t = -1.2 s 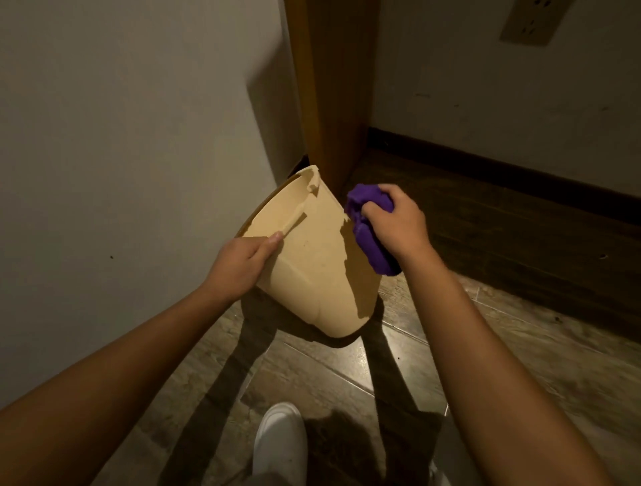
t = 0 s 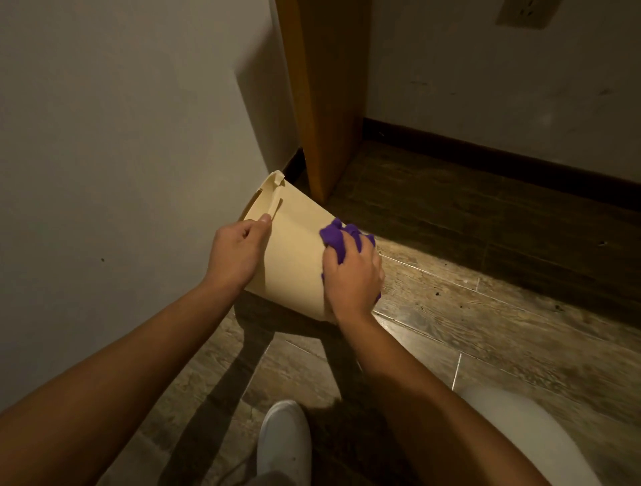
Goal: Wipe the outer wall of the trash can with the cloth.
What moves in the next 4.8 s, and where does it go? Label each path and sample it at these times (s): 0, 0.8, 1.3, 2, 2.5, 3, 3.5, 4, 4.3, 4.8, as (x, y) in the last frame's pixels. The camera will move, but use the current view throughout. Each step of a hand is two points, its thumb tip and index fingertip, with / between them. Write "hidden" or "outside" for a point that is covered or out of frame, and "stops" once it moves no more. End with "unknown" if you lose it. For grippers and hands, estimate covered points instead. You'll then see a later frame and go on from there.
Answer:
beige plastic trash can: (301, 253) (301, 261) (307, 258) (300, 252) (305, 246) (292, 249) (279, 254) (276, 252) (295, 255) (295, 239)
purple cloth: (346, 246) (391, 253) (294, 219) (364, 259) (386, 274) (365, 233) (299, 221) (342, 239) (313, 351) (376, 279)
left hand: (263, 215)/(274, 238) (266, 200)/(277, 220) (280, 200)/(295, 209) (261, 180)/(269, 200) (283, 166)/(283, 183) (272, 182)/(281, 210) (251, 180)/(263, 202) (227, 190)/(236, 211) (236, 195)/(244, 217) (294, 182)/(287, 192)
right hand: (333, 247)/(341, 236) (397, 235)/(415, 227) (289, 222)/(302, 198) (364, 243)/(380, 232) (398, 248)/(408, 245) (368, 216)/(382, 199) (283, 240)/(298, 206) (333, 241)/(348, 224) (310, 324)/(321, 315) (363, 230)/(368, 252)

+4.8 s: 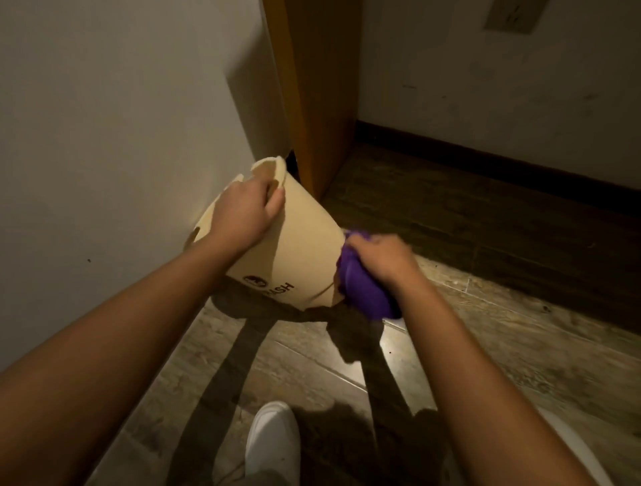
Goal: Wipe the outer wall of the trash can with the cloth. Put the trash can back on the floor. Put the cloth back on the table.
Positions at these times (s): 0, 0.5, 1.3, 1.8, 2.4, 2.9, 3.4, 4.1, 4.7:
beige plastic trash can: (282, 240) (285, 237) (298, 242) stops
purple cloth: (363, 281) (358, 229) (397, 218) outside hidden hidden hidden hidden hidden
left hand: (280, 183)/(274, 193) (326, 222)/(316, 222) (230, 152)/(232, 161) outside unknown
right hand: (350, 231)/(356, 254) (330, 202)/(349, 201) (376, 187)/(393, 178) outside unknown

